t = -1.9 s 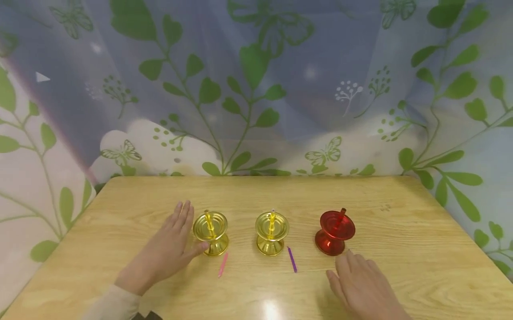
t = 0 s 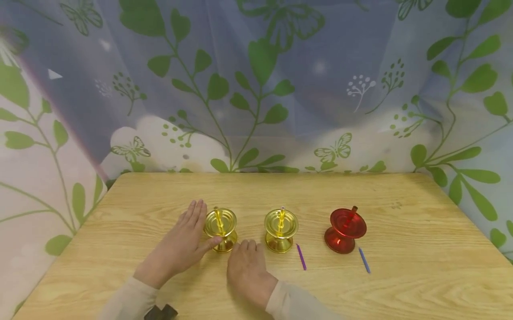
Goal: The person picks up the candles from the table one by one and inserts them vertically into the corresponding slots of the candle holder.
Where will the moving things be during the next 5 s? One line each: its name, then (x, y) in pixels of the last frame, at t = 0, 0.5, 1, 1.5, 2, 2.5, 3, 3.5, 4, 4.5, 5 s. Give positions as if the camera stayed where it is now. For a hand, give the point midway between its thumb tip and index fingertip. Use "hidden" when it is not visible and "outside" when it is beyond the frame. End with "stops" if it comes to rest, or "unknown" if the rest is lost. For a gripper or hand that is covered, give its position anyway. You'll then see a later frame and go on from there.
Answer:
pink candle: hidden hidden hidden (237, 232) (234, 226) (232, 214) (225, 194) (217, 196) (215, 199) stops
right hand: (241, 256) (244, 253) (245, 242) (246, 239) (243, 229) (235, 213) (226, 195) (218, 195) (216, 198) stops

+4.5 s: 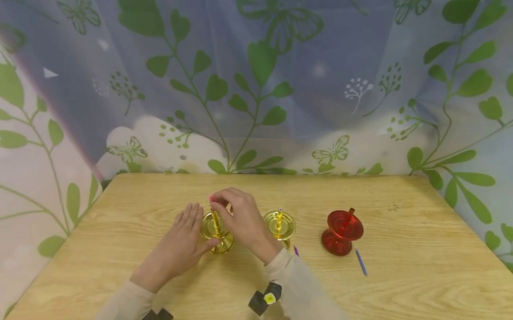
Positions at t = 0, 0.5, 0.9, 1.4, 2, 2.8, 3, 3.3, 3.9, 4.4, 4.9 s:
right hand: (213, 200) (214, 202) (215, 205) (214, 205) (215, 205) (219, 209) (220, 212) (222, 218) (245, 239) (268, 258) (286, 262)

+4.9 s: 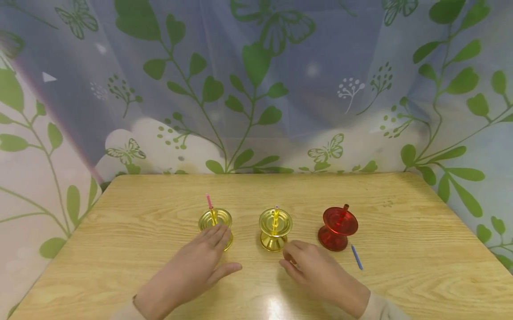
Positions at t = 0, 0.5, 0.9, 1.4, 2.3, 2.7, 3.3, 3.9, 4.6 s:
left hand: (236, 243) (252, 228) (264, 218) (270, 215) unknown
right hand: (283, 258) (295, 250) (297, 247) (293, 247) (294, 247) (294, 247) (296, 249) stops

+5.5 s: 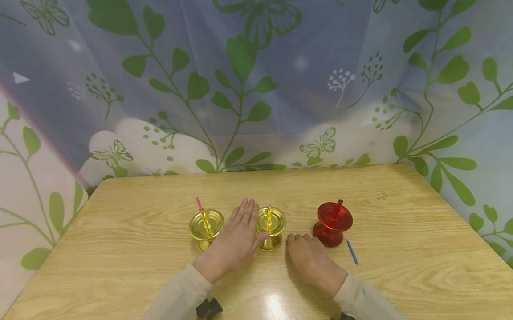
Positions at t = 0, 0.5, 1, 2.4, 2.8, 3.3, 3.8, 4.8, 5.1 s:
right hand: (294, 248) (293, 243) (293, 242) (291, 238) stops

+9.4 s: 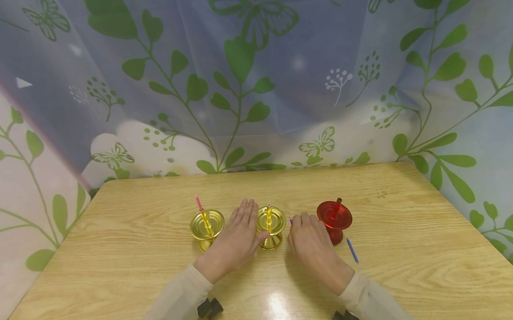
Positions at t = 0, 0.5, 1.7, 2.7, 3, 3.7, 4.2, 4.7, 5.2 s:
purple candle: (291, 222) (291, 221) (291, 220) (291, 214) (287, 205) (272, 194) (270, 195) stops
right hand: (296, 226) (296, 225) (296, 224) (294, 218) (289, 210) (271, 192) (269, 192) stops

